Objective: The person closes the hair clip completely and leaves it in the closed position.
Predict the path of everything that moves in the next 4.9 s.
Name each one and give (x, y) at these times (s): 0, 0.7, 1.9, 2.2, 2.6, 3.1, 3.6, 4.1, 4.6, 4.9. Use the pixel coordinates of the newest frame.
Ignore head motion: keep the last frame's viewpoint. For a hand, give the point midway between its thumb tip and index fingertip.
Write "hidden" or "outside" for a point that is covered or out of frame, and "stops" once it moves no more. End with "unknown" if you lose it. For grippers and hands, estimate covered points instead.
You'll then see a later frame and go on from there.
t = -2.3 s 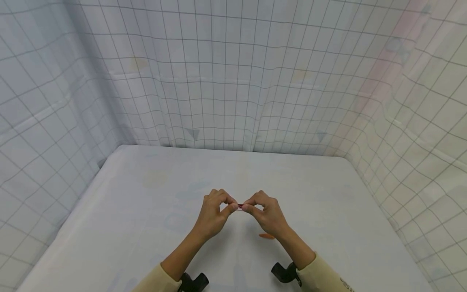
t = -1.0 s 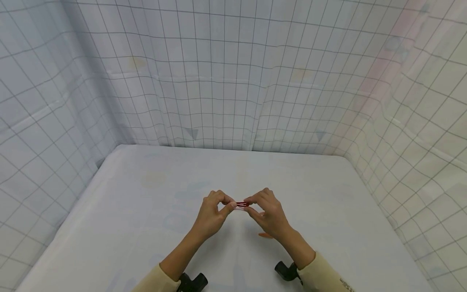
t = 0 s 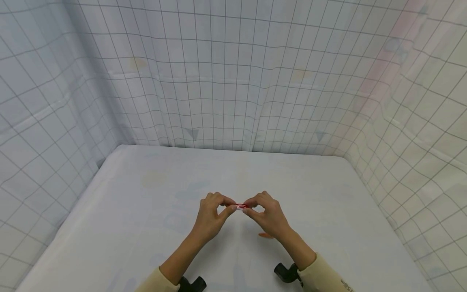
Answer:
red snap hair clip: (242, 205) (237, 222) (238, 229) stops
right hand: (236, 209) (233, 223) (234, 230) (234, 228) (237, 218) (240, 207) (241, 204) (239, 208) stops

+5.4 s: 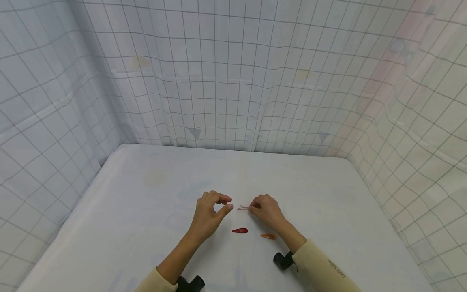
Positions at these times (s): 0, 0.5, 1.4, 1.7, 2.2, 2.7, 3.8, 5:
right hand: (242, 210) (243, 203) (243, 201) (242, 202) (240, 203) (238, 203) stops

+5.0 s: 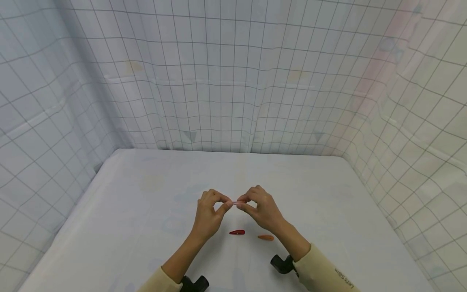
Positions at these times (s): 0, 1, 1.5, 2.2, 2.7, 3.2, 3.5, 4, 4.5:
pink snap hair clip: (236, 203) (237, 201) (235, 201) (236, 203) (238, 210) (239, 212) stops
left hand: (226, 203) (225, 203) (225, 201) (222, 200) (221, 201) (221, 201) (221, 202) (217, 202) (203, 206)
right hand: (230, 205) (232, 202) (233, 202) (234, 205) (234, 211) (235, 213) (235, 213) (229, 212) (211, 216)

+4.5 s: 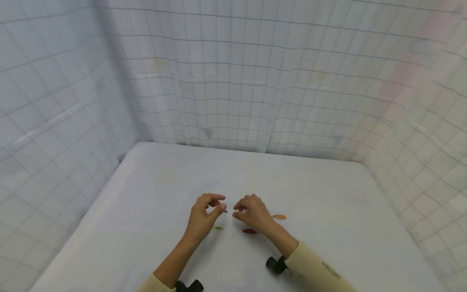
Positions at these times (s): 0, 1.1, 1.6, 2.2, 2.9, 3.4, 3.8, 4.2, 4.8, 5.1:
yellow snap hair clip: (217, 228) (217, 228) (218, 229) (226, 213) (231, 204) stops
right hand: (226, 212) (215, 229) (216, 227) (225, 211) (230, 203) (230, 202) (229, 202) (226, 202) stops

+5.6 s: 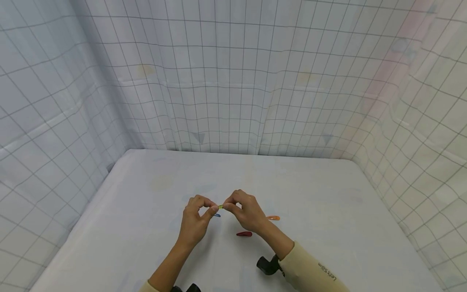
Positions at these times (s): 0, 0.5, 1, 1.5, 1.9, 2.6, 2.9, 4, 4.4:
yellow snap hair clip: (220, 206) (220, 206) (222, 204) (221, 204) (220, 204) (218, 211) (215, 219) (210, 233) (210, 233)
right hand: (216, 208) (215, 206) (215, 204) (216, 205) (215, 206) (213, 213) (210, 220) (207, 232) (207, 232)

